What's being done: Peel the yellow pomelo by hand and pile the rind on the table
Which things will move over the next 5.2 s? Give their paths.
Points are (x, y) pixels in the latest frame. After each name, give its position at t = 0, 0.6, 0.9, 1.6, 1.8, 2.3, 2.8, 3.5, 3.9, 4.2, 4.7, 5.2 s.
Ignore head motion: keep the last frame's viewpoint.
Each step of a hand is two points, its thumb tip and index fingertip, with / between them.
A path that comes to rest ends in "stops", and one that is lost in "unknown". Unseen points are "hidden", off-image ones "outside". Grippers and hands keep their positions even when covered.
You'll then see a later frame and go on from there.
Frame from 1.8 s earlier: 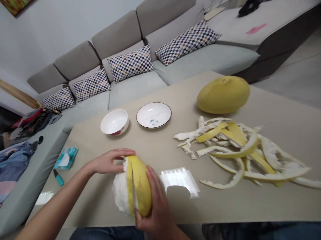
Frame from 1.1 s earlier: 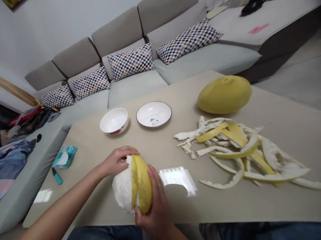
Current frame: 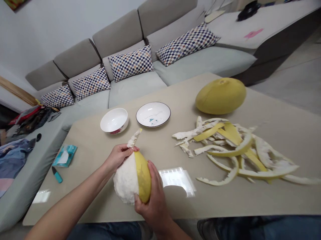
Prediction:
partly peeled pomelo: (132, 179) (133, 180) (132, 180) (134, 181) (134, 182) (132, 174) (132, 171) (130, 169) (130, 169) (128, 169) (128, 171) (131, 172)
short pomelo rind strip: (134, 139) (115, 131) (133, 128) (162, 138) stops
long curved pomelo rind strip: hidden hidden hidden hidden hidden hidden hidden hidden hidden (131, 170) (132, 178) (135, 182)
left hand: (137, 149)/(138, 150) (125, 145)/(127, 148) (132, 140)/(133, 143) (128, 181)/(136, 160) (129, 186)/(137, 164) (131, 194)/(142, 179) (127, 181)/(137, 179) (127, 181)/(133, 179) (127, 179)/(134, 177) (128, 176)/(134, 175) (116, 163)/(120, 168) (131, 179)/(141, 161)
right hand: (139, 194)/(150, 165) (138, 194)/(149, 166) (138, 195)/(149, 167) (140, 189)/(143, 161) (144, 187)/(144, 161) (144, 173)/(144, 156) (143, 167)/(142, 153) (133, 179)/(141, 153) (134, 181)/(141, 153) (135, 181)/(141, 153) (133, 189)/(142, 156) (132, 188)/(144, 156)

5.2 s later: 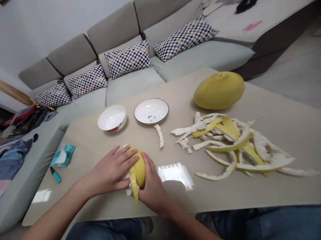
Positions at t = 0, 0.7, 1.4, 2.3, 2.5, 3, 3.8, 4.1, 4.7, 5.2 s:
long curved pomelo rind strip: (133, 180) (133, 173) (129, 171) (127, 166) (125, 163) (124, 162) (118, 157) (118, 153) (132, 140) (179, 151)
left hand: (129, 178)/(139, 159) (132, 163)/(141, 157) (130, 163)/(135, 149) (127, 154)/(137, 148) (129, 151)/(135, 147) (130, 152)/(134, 148) (131, 148)/(132, 147) (129, 145)/(129, 145) (137, 131)/(138, 130) (128, 151)/(134, 142)
right hand: (131, 186)/(142, 154) (132, 183)/(141, 151) (132, 184)/(142, 153) (135, 185)/(144, 154) (134, 183)/(143, 154) (135, 185)/(144, 154) (138, 189)/(146, 157) (137, 184)/(145, 156) (138, 190)/(147, 161) (136, 191)/(145, 158)

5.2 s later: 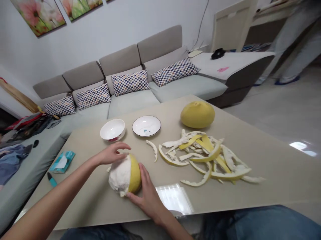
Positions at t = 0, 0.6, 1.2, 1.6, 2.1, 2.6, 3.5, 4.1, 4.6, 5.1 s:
partly peeled pomelo: (125, 175) (126, 170) (127, 169) (125, 169) (122, 171) (122, 170) (127, 171) (126, 169) (129, 167) (131, 163)
pointed pomelo rind strip: hidden hidden hidden (132, 160) (127, 176) (129, 167) (137, 164) (139, 156) (140, 156) (140, 152)
left hand: (127, 155)/(132, 149) (124, 174)/(134, 165) (129, 171)/(133, 167) (132, 165)/(131, 168) (115, 172)/(114, 159) (125, 176)/(118, 158) (133, 178)/(122, 160) (123, 173)/(122, 157) (134, 167)/(129, 153) (134, 164)/(132, 152)
right hand: (130, 193)/(140, 164) (133, 180)/(139, 161) (135, 181)/(140, 162) (135, 185)/(140, 165) (128, 181)/(132, 157) (127, 173)/(130, 162) (137, 165)/(129, 158) (135, 157)/(134, 155) (139, 159)/(139, 157) (144, 161)/(144, 163)

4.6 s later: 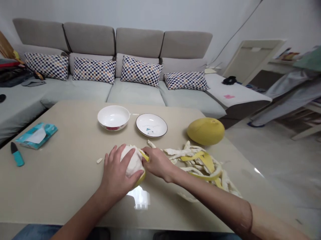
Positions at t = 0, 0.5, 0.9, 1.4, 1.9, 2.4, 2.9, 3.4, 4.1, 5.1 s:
partly peeled pomelo: (130, 165) (135, 162) (134, 163) (134, 163) (133, 164) (138, 165) (134, 162) (129, 160) (130, 161) (128, 165)
pointed pomelo rind strip: (145, 157) (145, 156) (148, 152) (139, 153) (141, 151) (145, 157) (139, 152) (145, 145) hidden (199, 167)
left hand: (137, 168)/(134, 150) (138, 164)/(139, 150) (134, 161)/(138, 149) (136, 161)/(141, 149) (135, 162)/(139, 150) (145, 159)/(145, 149) (136, 152)/(137, 145) (126, 150)/(125, 144) (125, 151)/(126, 145) (125, 153)/(125, 146)
right hand: (144, 160)/(142, 157) (149, 164)/(150, 166) (149, 160)/(152, 162) (145, 159)/(143, 159) (144, 156)/(143, 158) (149, 165)/(146, 167) (142, 155)/(142, 159) (145, 151)/(152, 154) unknown

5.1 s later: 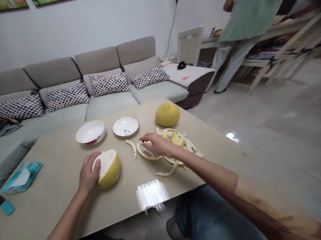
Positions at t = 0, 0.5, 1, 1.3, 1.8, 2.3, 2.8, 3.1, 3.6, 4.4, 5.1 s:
ragged pomelo rind strip: hidden hidden hidden hidden hidden hidden hidden hidden (120, 168) (120, 165) (120, 158)
left hand: (99, 159)/(101, 154) (101, 166)/(102, 158) (101, 165)/(106, 158) (101, 166)/(105, 159) (102, 169)/(106, 161) (100, 162)/(103, 156) (100, 161)/(102, 156) (102, 162)/(104, 157) (102, 161)/(105, 156) (107, 165)/(107, 157) (115, 170)/(111, 159)
right hand: (143, 143)/(139, 141) (115, 185)/(107, 177) (113, 188)/(110, 187) (108, 191)/(107, 192) (106, 199)/(110, 200) (111, 188)/(113, 162) (115, 180)/(116, 159) (119, 173)/(117, 156) (117, 174)/(117, 158) (121, 167)/(117, 156) (121, 159)/(116, 156)

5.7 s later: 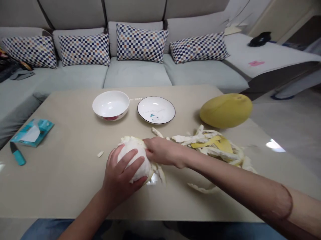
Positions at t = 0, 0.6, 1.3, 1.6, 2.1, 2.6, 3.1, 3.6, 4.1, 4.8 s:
partly peeled pomelo: (134, 161) (136, 159) (134, 161) (134, 159) (134, 159) (133, 160) (132, 167) (138, 167) (137, 171) (133, 174)
ragged pomelo rind strip: (159, 169) (162, 165) (160, 172) (164, 160) (162, 166) (160, 159) (146, 192) (149, 193) (144, 198) (182, 211)
left hand: (143, 173)/(144, 159) (140, 172)/(141, 159) (138, 175)/(139, 162) (137, 174)/(138, 159) (137, 173)/(138, 159) (134, 170)/(136, 157) (137, 168)/(135, 147) (137, 159)/(140, 147) (134, 162)/(138, 151) (129, 170)/(136, 157)
right hand: (147, 150)/(146, 152) (151, 150)/(152, 154) (146, 150)/(147, 152) (147, 146)/(153, 151) (143, 145)/(143, 146) (137, 142)/(139, 140) (143, 166)/(148, 177) (149, 164)/(153, 169) (151, 168)/(149, 175) (179, 174)/(166, 165)

